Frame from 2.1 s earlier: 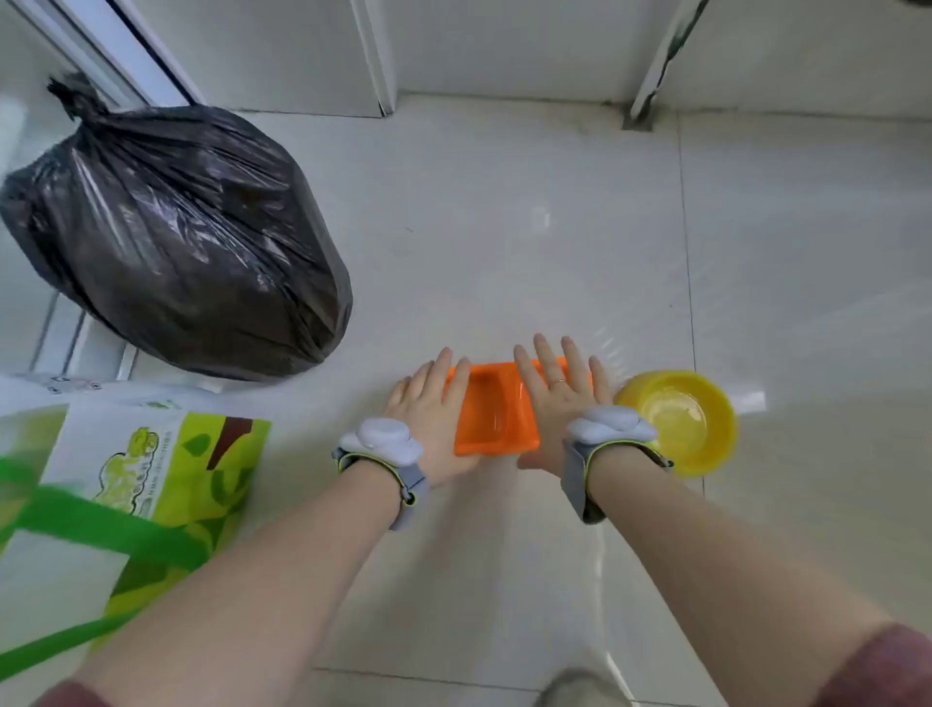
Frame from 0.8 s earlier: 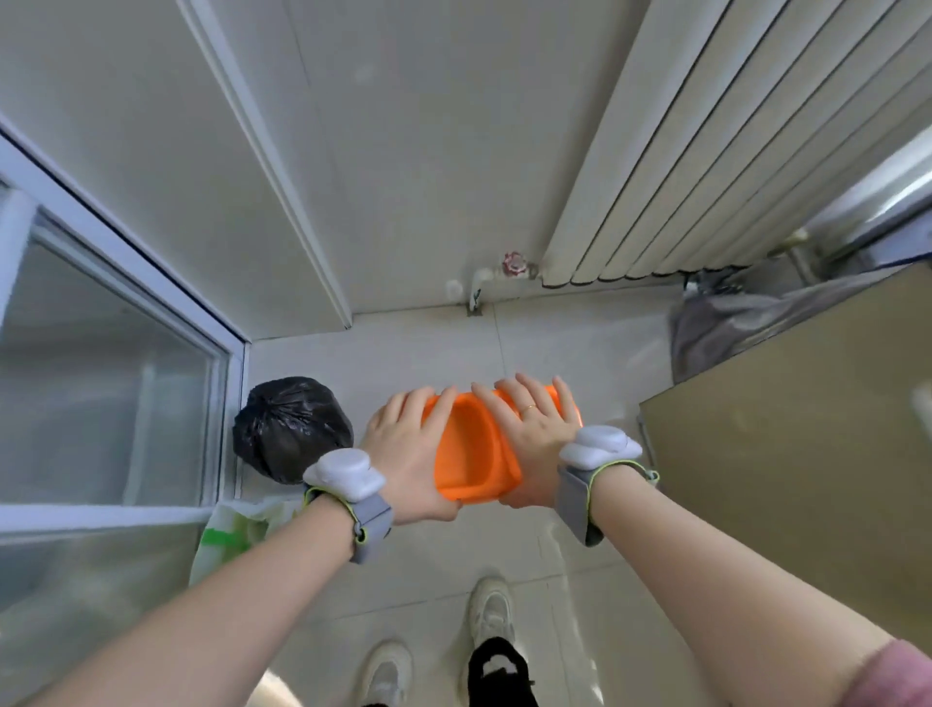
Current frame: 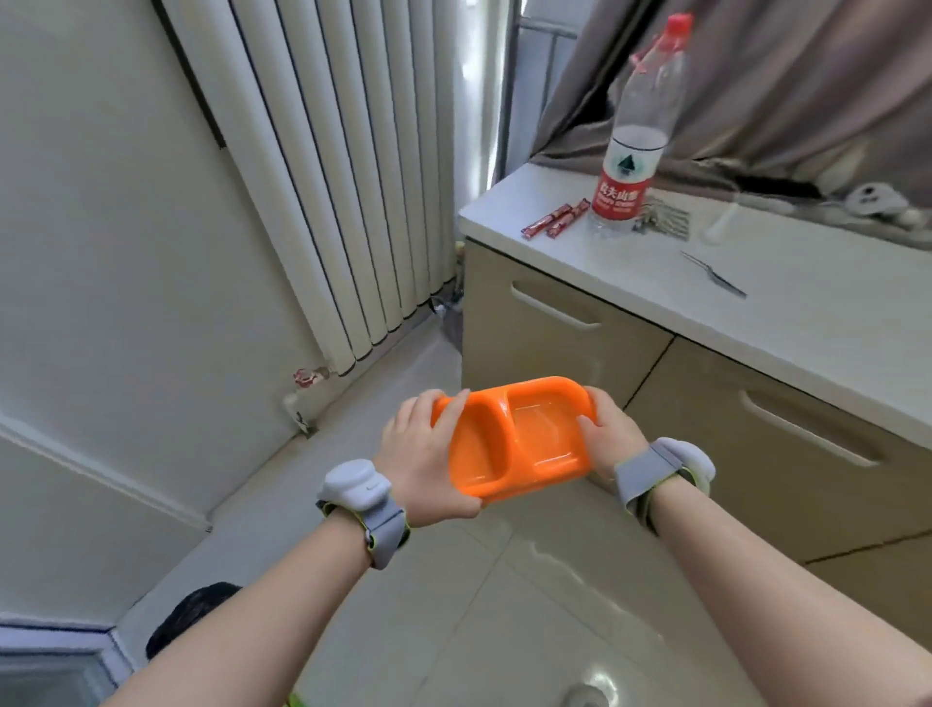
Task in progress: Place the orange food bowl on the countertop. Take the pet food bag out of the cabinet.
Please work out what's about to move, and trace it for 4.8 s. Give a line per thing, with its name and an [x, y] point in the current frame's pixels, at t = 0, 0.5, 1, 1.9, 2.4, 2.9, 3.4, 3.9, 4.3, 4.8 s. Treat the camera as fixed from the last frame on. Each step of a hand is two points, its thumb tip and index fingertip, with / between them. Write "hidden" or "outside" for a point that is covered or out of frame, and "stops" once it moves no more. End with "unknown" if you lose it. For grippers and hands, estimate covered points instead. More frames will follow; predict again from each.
orange double pet bowl: [505, 439] outside outside outside outside stops
left hand: [485, 499]/[468, 382] outside outside outside outside outside outside outside outside outside
right hand: [581, 415]/[579, 386] outside outside outside outside outside outside outside outside outside

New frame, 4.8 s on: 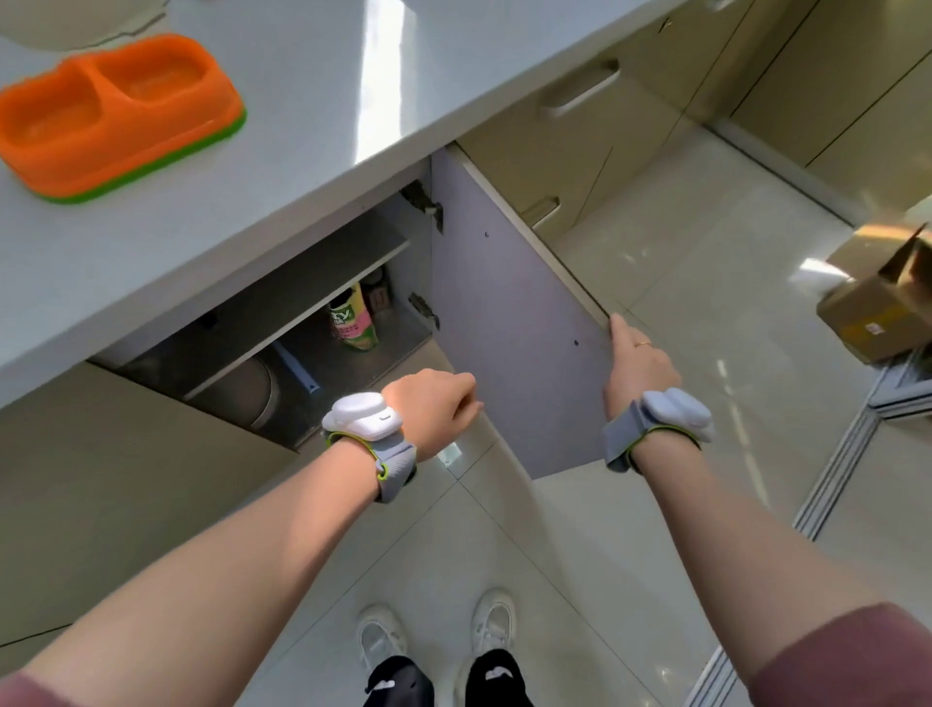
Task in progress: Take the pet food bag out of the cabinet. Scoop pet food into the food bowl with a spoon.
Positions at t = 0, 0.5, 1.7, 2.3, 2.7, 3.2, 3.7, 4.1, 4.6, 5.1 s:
beige cabinet door with handle: [517, 324] [556, 274] stops
colorful pet food bag: [351, 316] [351, 316] hidden [349, 326] [379, 371] [283, 344] outside outside outside outside
left hand: [477, 389]/[464, 393] [312, 414]/[301, 415] [330, 369]/[326, 364] [333, 374]/[328, 369] [376, 431]/[348, 388] [286, 453]/[220, 350] outside outside outside outside
right hand: [635, 368]/[621, 313] [436, 405]/[429, 368] unknown

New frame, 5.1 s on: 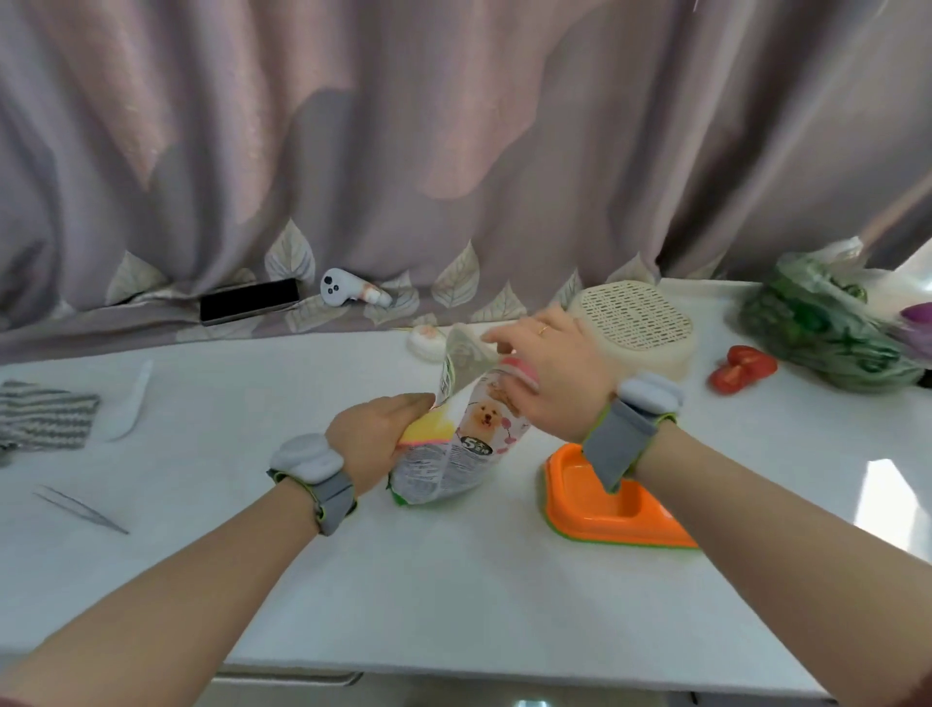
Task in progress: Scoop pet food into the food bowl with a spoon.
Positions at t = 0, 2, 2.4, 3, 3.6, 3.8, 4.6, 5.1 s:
colorful pet food bag: [459, 427] [458, 434] [480, 432] [537, 431] [540, 427] [548, 422] [534, 413] [520, 420]
white plastic scoop spoon: hidden [498, 390] hidden hidden hidden [613, 401] [658, 383] [683, 415]
left hand: [414, 431]/[434, 393] [439, 414]/[428, 422] [457, 396]/[467, 393] [521, 386]/[544, 370] [527, 380]/[545, 368] [522, 373]/[535, 366] [496, 374]/[512, 374] [487, 380]/[502, 377]
right hand: [507, 375]/[488, 343] [535, 402]/[511, 397] [566, 405]/[545, 397] [581, 411]/[574, 432] [579, 429]/[566, 446] [614, 401]/[631, 401] [704, 380]/[695, 392] [732, 419]/[728, 428]

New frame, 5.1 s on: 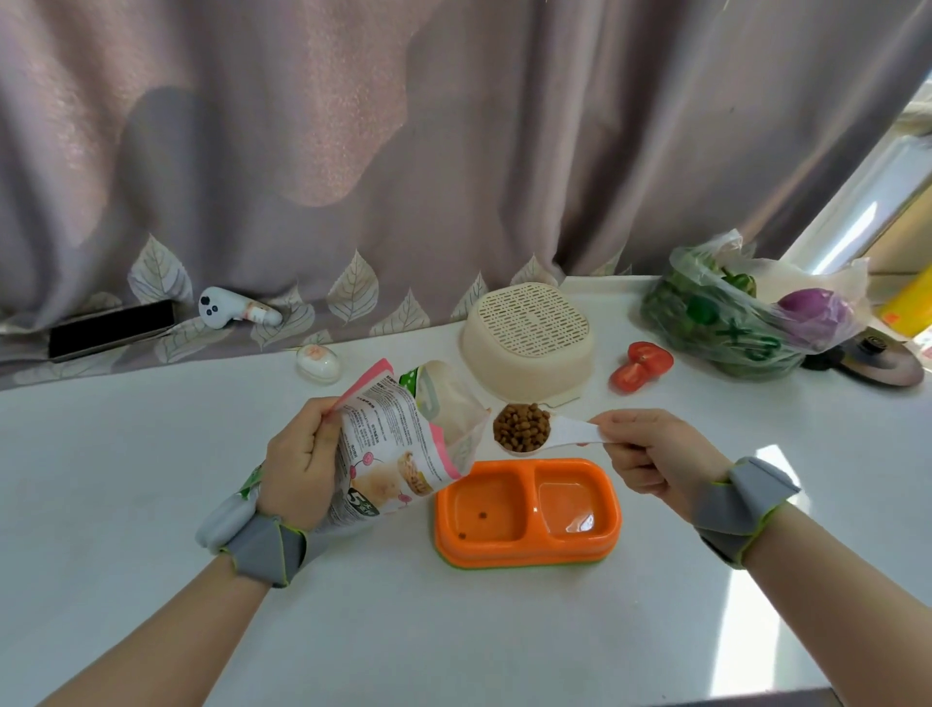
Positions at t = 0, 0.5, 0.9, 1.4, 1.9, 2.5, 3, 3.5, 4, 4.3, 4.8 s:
colorful pet food bag: [376, 452] [383, 454] [386, 455] [386, 451] [394, 455] [407, 470] [402, 464] [398, 457] [373, 452] [378, 450] [389, 450]
white plastic scoop spoon: [552, 430] [518, 487] [509, 483] [514, 474] [495, 408] [485, 422] [476, 432] [519, 399] [552, 453] [525, 480] [516, 476]
left hand: [333, 412]/[355, 406] [341, 411]/[371, 407] [351, 412]/[372, 404] [353, 410]/[372, 405] [364, 416]/[381, 410] [382, 420]/[401, 413] [368, 416]/[386, 399] [359, 413]/[375, 402] [332, 414]/[347, 407] [335, 411]/[352, 408] [348, 407]/[364, 404]
right hand: [600, 430]/[593, 442] [555, 485]/[564, 506] [535, 482]/[517, 472] [552, 469]/[534, 463] [529, 385]/[516, 397] [481, 457]/[480, 479] [494, 424]/[497, 428] [565, 392]/[588, 405] [596, 449]/[608, 457] [563, 474]/[571, 501] [550, 470]/[531, 462]

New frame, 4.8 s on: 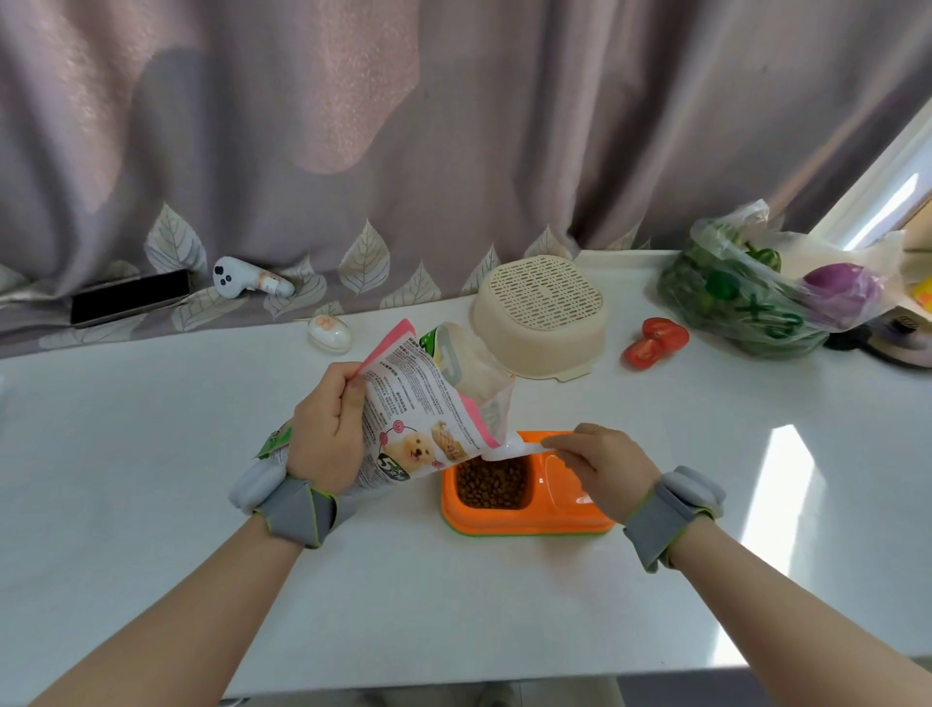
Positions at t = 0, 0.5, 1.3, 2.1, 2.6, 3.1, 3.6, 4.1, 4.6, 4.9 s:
white plastic scoop spoon: [523, 448] [542, 407] hidden [489, 376] [573, 346] [526, 449] [521, 439] [568, 319] hidden hidden
left hand: [356, 374]/[372, 372] [353, 377]/[371, 372] [360, 379]/[385, 364] [356, 377]/[375, 364] [347, 380]/[363, 369] [350, 382]/[365, 371] [353, 373]/[367, 363] [367, 370]/[383, 361] [352, 372]/[374, 367] [372, 376]/[392, 369]
right hand: [557, 442]/[538, 435] [593, 405]/[572, 407] [476, 398]/[480, 415] [534, 360]/[536, 364] [620, 352]/[643, 358] [557, 442]/[540, 455] [562, 429]/[542, 428] [624, 313]/[604, 317] [472, 374]/[479, 398] [463, 417]/[461, 429]

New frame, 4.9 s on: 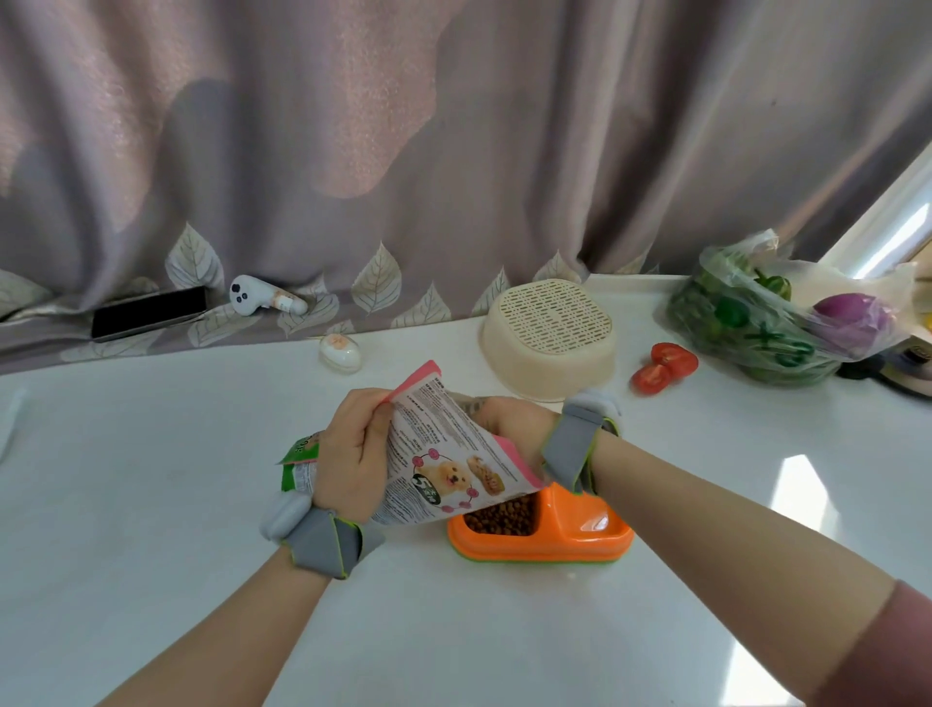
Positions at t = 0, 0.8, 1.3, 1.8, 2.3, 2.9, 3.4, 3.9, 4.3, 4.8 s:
colorful pet food bag: [415, 456] [438, 455] [442, 457] [440, 455] [441, 453] [437, 452] [426, 450] [403, 455] [407, 464] [430, 449]
white plastic scoop spoon: hidden [560, 398] [654, 449] [610, 492] [618, 483] [614, 481] [611, 416] [579, 419] [554, 422] [523, 425]
left hand: [384, 400]/[403, 392] [412, 406]/[431, 395] [420, 406]/[433, 396] [413, 406]/[424, 395] [416, 402]/[427, 393] [405, 404]/[420, 394] [394, 401]/[410, 393] [380, 407]/[402, 400] [379, 412]/[403, 394] [396, 397]/[413, 384]
right hand: [471, 441]/[469, 453] [608, 392]/[605, 408] [703, 455]/[710, 467] [649, 488]/[641, 510] [646, 487]/[629, 479] [659, 469]/[642, 475] [671, 415]/[648, 429] [463, 404]/[451, 409] [453, 446]/[431, 441] [540, 413]/[534, 418]

